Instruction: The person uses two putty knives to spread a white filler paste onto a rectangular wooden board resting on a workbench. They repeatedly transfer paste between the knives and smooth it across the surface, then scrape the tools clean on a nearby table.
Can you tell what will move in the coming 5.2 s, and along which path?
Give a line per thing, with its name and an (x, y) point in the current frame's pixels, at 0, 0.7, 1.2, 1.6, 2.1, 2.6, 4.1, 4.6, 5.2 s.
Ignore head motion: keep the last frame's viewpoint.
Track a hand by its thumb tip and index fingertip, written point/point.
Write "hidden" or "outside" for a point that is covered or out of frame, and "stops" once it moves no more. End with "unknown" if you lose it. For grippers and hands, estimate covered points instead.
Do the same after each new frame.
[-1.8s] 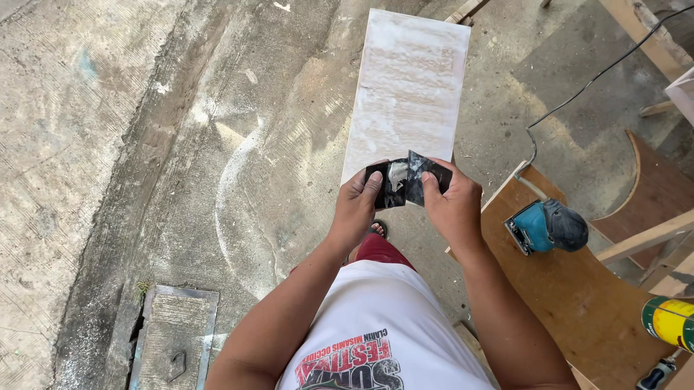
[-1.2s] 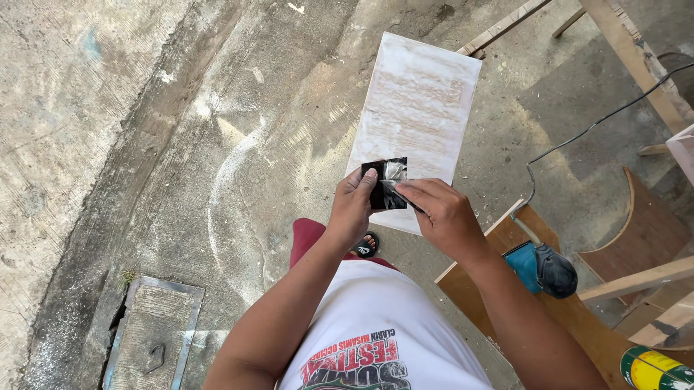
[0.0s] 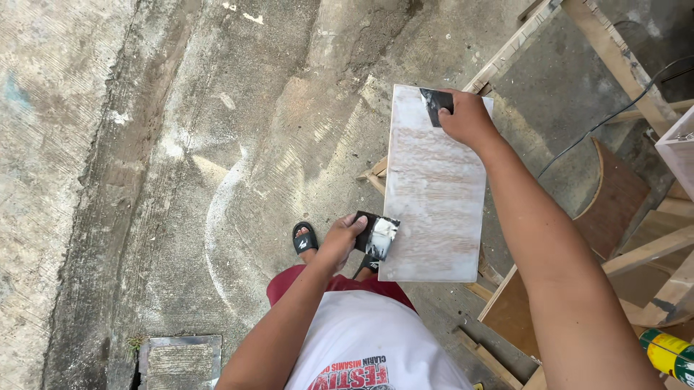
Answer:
black putty knife loaded with white filler: (376, 235) (403, 258) (402, 260) (404, 260) (396, 257) (396, 229) (403, 237) stops
dark spreading putty knife: (437, 106) (412, 86) (401, 90) (394, 93) (396, 99) (475, 92) (461, 76) stops
whitewashed rectangular wooden board: (436, 184) (436, 184) (436, 184) (436, 184) (441, 182) (458, 172) (466, 170) stops
left hand: (367, 217)/(370, 212) (399, 242)/(397, 242) (398, 244)/(395, 240) (400, 245)/(397, 241) (395, 241)/(392, 238) (405, 214)/(403, 212) (404, 221)/(403, 222) stops
right hand: (441, 108)/(436, 92) (419, 95)/(418, 88) (409, 102)/(400, 89) (404, 105)/(394, 91) (409, 111)/(395, 94) (480, 95)/(476, 86) (472, 89)/(463, 73) (466, 92)/(460, 72) (470, 87)/(464, 72)

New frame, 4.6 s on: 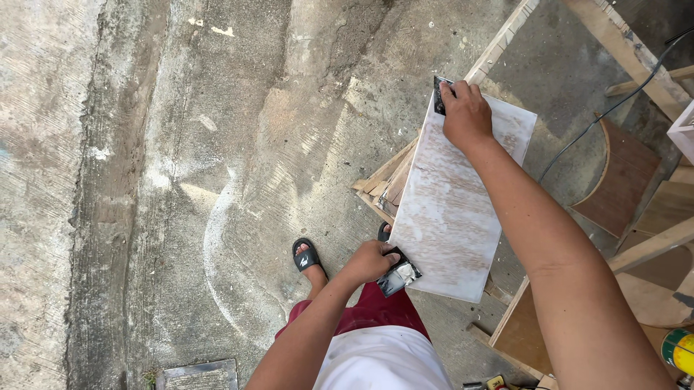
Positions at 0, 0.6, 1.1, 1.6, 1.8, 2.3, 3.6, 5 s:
black putty knife loaded with white filler: (398, 273) (398, 273) (399, 272) (400, 275) (399, 287) (400, 286) (401, 284) (388, 294)
dark spreading putty knife: (441, 94) (444, 91) (449, 84) (443, 90) (441, 92) (439, 94) (432, 118) (416, 170)
left hand: (399, 257)/(396, 254) (398, 256)/(396, 254) (398, 257)/(394, 263) (396, 261)/(398, 264) (396, 272)/(397, 271) (399, 271)/(398, 267) (400, 270)/(398, 264) (387, 281)/(388, 274)
right hand: (451, 108)/(441, 87) (455, 103)/(446, 86) (459, 100)/(446, 79) (454, 109)/(445, 83) (451, 114)/(445, 83) (448, 109)/(441, 91) (446, 135)/(434, 115) (428, 189)/(418, 166)

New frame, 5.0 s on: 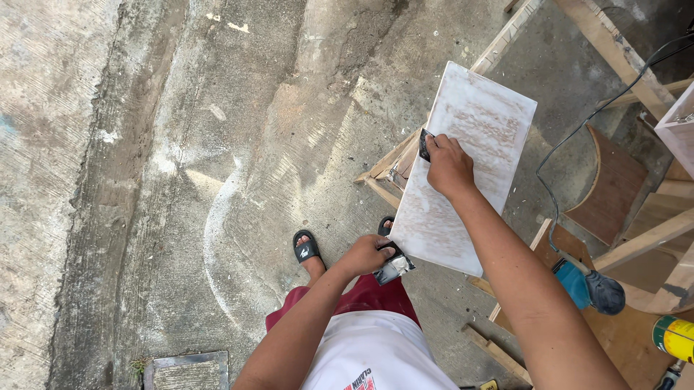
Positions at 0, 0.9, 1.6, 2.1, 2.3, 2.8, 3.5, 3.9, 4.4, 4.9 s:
black putty knife loaded with white filler: (394, 264) (370, 264) (381, 256) (372, 256) (371, 259) (358, 237) (382, 227) (388, 232) (378, 222) (373, 219)
dark spreading putty knife: (425, 145) (410, 190) (404, 214) (401, 239) (404, 252) (439, 233) (447, 250) (431, 240) (405, 250) (465, 215)
left hand: (394, 250)/(395, 246) (367, 249)/(375, 242) (373, 242)/(381, 234) (362, 239)/(381, 237) (361, 239)/(385, 238) (347, 225)/(351, 220) (369, 214)/(376, 208) (379, 218)/(387, 213) (364, 213)/(371, 206) (361, 203)/(368, 198)
right hand: (436, 162)/(427, 141) (421, 205)/(412, 183) (414, 232)/(407, 204) (404, 261)/(398, 228) (418, 272)/(402, 245) (440, 239)/(434, 233) (447, 249)/(445, 252) (446, 243)/(430, 239) (421, 265)/(390, 248) (466, 222)/(462, 213)

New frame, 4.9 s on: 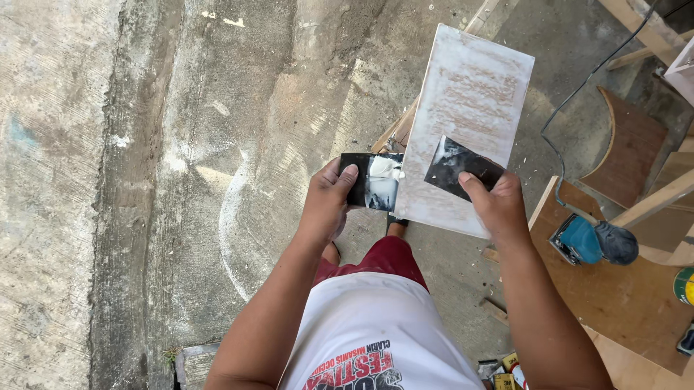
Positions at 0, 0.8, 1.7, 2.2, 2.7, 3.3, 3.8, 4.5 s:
black putty knife loaded with white filler: (371, 181) (377, 185) (386, 189) (382, 182) (383, 214) (406, 228) stops
dark spreading putty knife: (462, 170) (434, 203) (421, 186) (411, 190) (462, 79) (475, 29) (463, 30) (459, 49)
left hand: (357, 166)/(365, 161) (360, 168)/(366, 164) (372, 174)/(382, 170) (372, 166)/(382, 163) (373, 201)/(376, 195) (395, 217)/(402, 216) stops
right hand: (464, 176)/(459, 168) (430, 204)/(434, 193) (450, 193)/(425, 185) (436, 195)/(404, 187) (474, 84)/(459, 77) (488, 39)/(489, 43) (473, 38)/(459, 25) (480, 65)/(454, 46)

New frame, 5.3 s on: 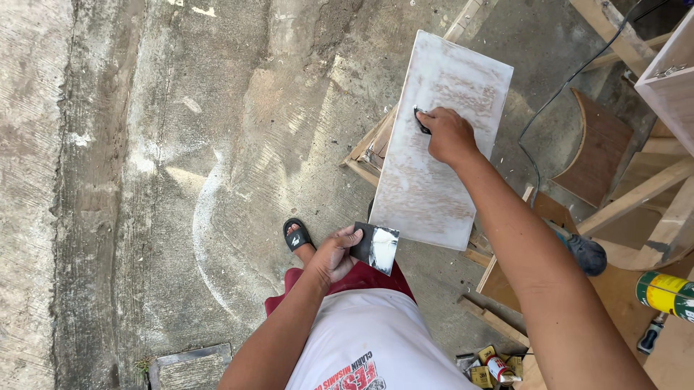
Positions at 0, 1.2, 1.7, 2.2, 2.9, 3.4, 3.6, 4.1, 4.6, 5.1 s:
black putty knife loaded with white filler: (374, 247) (373, 234) (377, 243) (378, 240) (376, 235) (373, 229) (373, 227) (375, 234) (379, 235) (367, 229)
dark spreading putty knife: (422, 121) (450, 199) (468, 49) (432, 37) (426, 146) (417, 213) (414, 242) (469, 93) (426, 40) (404, 149)
left hand: (364, 232)/(368, 226) (360, 221)/(363, 216) (364, 232)/(367, 229) (365, 228)/(365, 227) (361, 222)/(362, 219) (365, 216)/(366, 212) (362, 215)/(363, 211) (363, 223)/(362, 213) (366, 224)/(366, 225) (355, 217)/(360, 209)
right hand: (437, 133)/(417, 116) (453, 208)/(441, 190) (480, 61)/(468, 46) (452, 55)/(425, 36) (442, 157)/(423, 140) (430, 225)/(411, 208) (432, 249)/(411, 237) (473, 101)/(467, 87) (440, 60)/(423, 35) (419, 160)/(403, 144)

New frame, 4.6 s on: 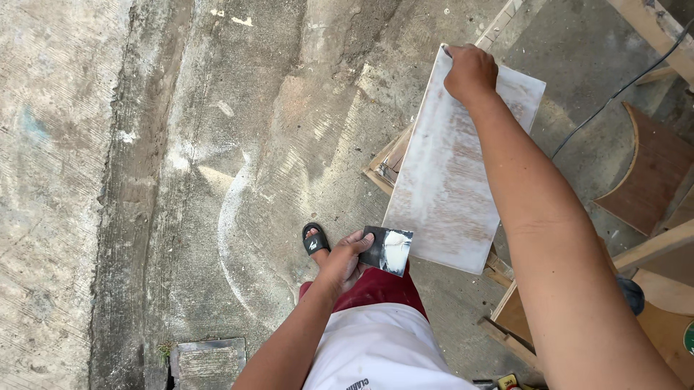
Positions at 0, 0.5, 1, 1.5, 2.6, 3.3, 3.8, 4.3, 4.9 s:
black putty knife loaded with white filler: (386, 249) (376, 241) (376, 239) (373, 226) (396, 268) stops
dark spreading putty knife: (448, 52) (418, 163) (403, 246) (387, 235) (500, 66) (480, 63) (474, 75) (488, 64) (475, 57)
left hand: (373, 237)/(374, 238) (364, 229)/(370, 221) (364, 226)/(372, 218) (360, 208)/(372, 207) (384, 249)/(390, 256) (385, 249)/(396, 253) (384, 248)/(392, 258) stops
right hand: (461, 72)/(444, 46) (433, 175)/(417, 157) (420, 252)/(397, 235) (410, 248)/(382, 226) (507, 68)/(490, 59) (497, 72)/(475, 56) (497, 86)/(468, 67) (501, 80)/(486, 57) (486, 73)/(472, 52)

